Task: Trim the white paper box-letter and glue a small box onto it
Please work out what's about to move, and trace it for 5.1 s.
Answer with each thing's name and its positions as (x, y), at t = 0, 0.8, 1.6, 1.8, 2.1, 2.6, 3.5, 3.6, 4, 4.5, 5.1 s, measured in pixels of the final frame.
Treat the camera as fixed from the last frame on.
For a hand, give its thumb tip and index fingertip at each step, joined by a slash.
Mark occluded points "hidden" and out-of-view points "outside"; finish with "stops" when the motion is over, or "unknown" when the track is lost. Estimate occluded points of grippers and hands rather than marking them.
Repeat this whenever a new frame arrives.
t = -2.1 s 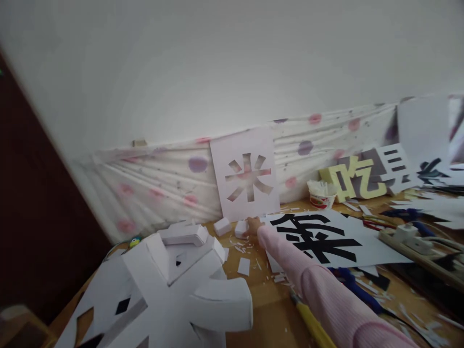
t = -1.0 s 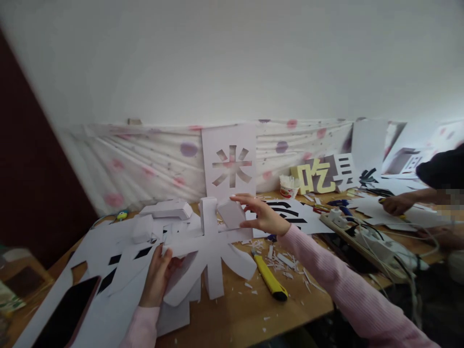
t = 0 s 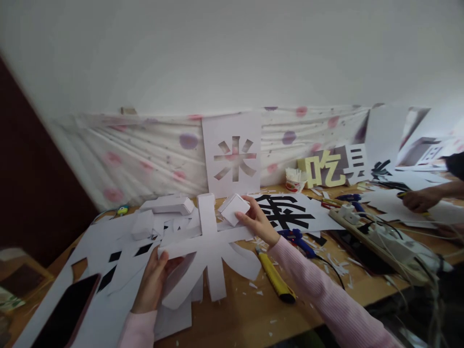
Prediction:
white paper box-letter: (210, 245) (211, 254) (211, 254) (211, 254) (212, 251) (220, 240) (217, 241) stops
small white paper box: (235, 210) (235, 215) (239, 216) (238, 216) (237, 214) (247, 210) (243, 211) (241, 210) stops
left hand: (168, 249)/(170, 241) (214, 223)/(215, 221) unknown
right hand: (237, 212)/(239, 200) (238, 219)/(241, 204) (244, 221)/(246, 207) (242, 222)/(245, 208) (240, 220)/(246, 208) (247, 218)/(256, 204) (243, 218)/(249, 201) (242, 217)/(248, 200) (241, 217)/(245, 198) (244, 217)/(246, 196) (243, 213)/(248, 198)

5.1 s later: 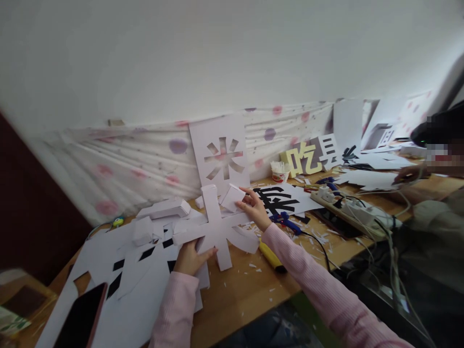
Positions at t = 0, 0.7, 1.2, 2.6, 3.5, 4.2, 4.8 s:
white paper box-letter: (216, 229) (216, 231) (222, 235) (219, 242) (218, 243) (219, 233) (231, 229)
small white paper box: (233, 198) (234, 200) (234, 198) (216, 217) (216, 218) (216, 209) (245, 197)
left hand: (214, 246)/(209, 232) (213, 245)/(205, 231) (179, 242)/(178, 220) (230, 183)/(227, 196) (231, 181)/(225, 191) (227, 172)/(223, 182) (251, 180)/(248, 188)
right hand: (236, 202)/(239, 189) (238, 203)/(240, 190) (239, 204)/(235, 189) (218, 265)/(230, 233) (212, 275)/(230, 232) (214, 258)/(231, 225) (255, 213)/(255, 204)

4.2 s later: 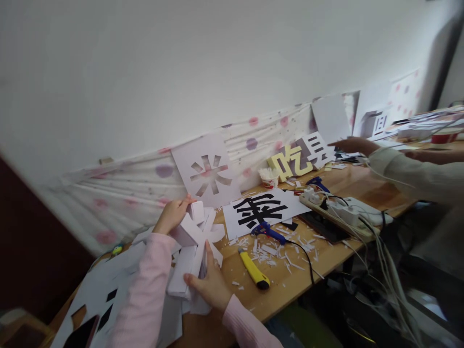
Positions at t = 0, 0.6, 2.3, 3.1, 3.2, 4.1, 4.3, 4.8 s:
small white paper box: (187, 231) (209, 216) (204, 212) (203, 210) (203, 211) (204, 211) (204, 211) (203, 203)
blue hot glue gun: (267, 231) (267, 231) (267, 231) (272, 209) (270, 208) (243, 218) (244, 219) (245, 210)
left hand: (192, 195)/(196, 203) (210, 200)/(215, 206) (205, 208)/(209, 203) (204, 207)/(206, 204) (204, 207)/(207, 203) (206, 206)/(209, 202) (206, 206)/(210, 201) (197, 203)/(198, 196)
right hand: (185, 280)/(209, 243) (222, 231)/(225, 220) (276, 240)/(286, 231) (266, 217)/(271, 216) (265, 214)/(269, 217) (235, 221)/(242, 230) (236, 223)/(241, 232) (238, 211)/(241, 222)

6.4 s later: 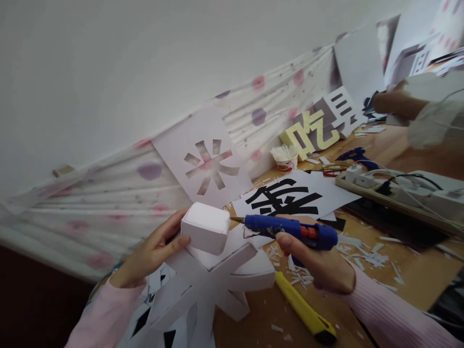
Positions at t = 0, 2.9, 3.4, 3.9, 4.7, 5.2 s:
small white paper box: (206, 228) (194, 217) (194, 216) (193, 215) (195, 219) (195, 220)
blue hot glue gun: (291, 231) (247, 180) (250, 188) (254, 190) (237, 172) (242, 175)
left hand: (190, 233)/(198, 208) (189, 235)/(180, 214) (187, 234)/(181, 213) (187, 233)/(182, 210) (188, 238)/(184, 217) (187, 238)/(183, 217)
right hand: (270, 230)/(271, 236) (209, 189)/(220, 200) (214, 205)/(230, 214) (216, 210)/(235, 214) (203, 189)/(219, 193) (205, 186)/(235, 204)

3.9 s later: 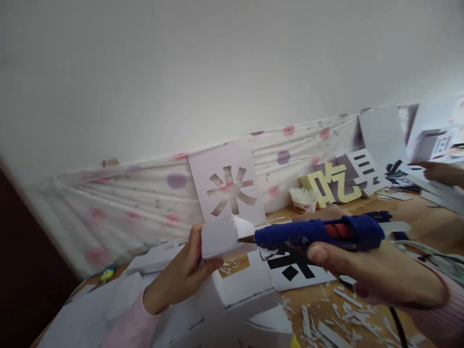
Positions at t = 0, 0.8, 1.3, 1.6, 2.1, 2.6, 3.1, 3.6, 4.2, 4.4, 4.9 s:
small white paper box: (226, 238) (228, 242) (228, 243) (227, 241) (225, 239) (225, 238) (226, 237) (214, 228) stops
blue hot glue gun: (319, 235) (304, 216) (307, 219) (312, 224) (317, 232) (323, 244) (317, 272) (336, 272) (309, 262) (310, 259) (305, 243)
left hand: (219, 255)/(215, 230) (220, 259)/(217, 237) (220, 259)/(216, 236) (219, 258)/(215, 233) (216, 257)/(214, 229) (217, 255)/(214, 229) (218, 253)/(214, 227) (209, 247)/(217, 246) (210, 247)/(219, 255) (207, 248)/(217, 249) (209, 247)/(216, 260)
right hand: (286, 244)/(289, 251) (274, 221)/(275, 227) (277, 220)/(288, 241) (279, 224)/(271, 231) (287, 244)/(292, 259) (290, 260)/(294, 268) (281, 288)/(316, 290) (314, 277)/(294, 269) (289, 264)/(291, 282) (293, 260)/(291, 280) (285, 241)/(281, 243)

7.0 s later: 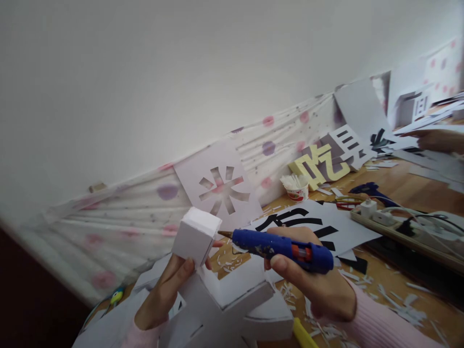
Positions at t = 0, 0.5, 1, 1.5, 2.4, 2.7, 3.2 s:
small white paper box: (197, 235) (198, 235) (196, 237) (194, 236) (191, 226) stops
blue hot glue gun: (283, 249) (283, 255) (281, 242) (277, 230) (274, 214) (306, 236) (346, 277)
left hand: (191, 255)/(208, 254) (192, 255)/(208, 256) (190, 256)/(208, 259) (188, 255)/(209, 253) (187, 241)/(206, 237) (188, 241)/(206, 247) (188, 242)/(204, 243)
right hand: (262, 254)/(265, 271) (261, 266)/(271, 279) (262, 248)/(273, 269) (258, 228)/(267, 252) (274, 192)/(262, 228) (303, 253)/(302, 246) (353, 301)/(338, 275)

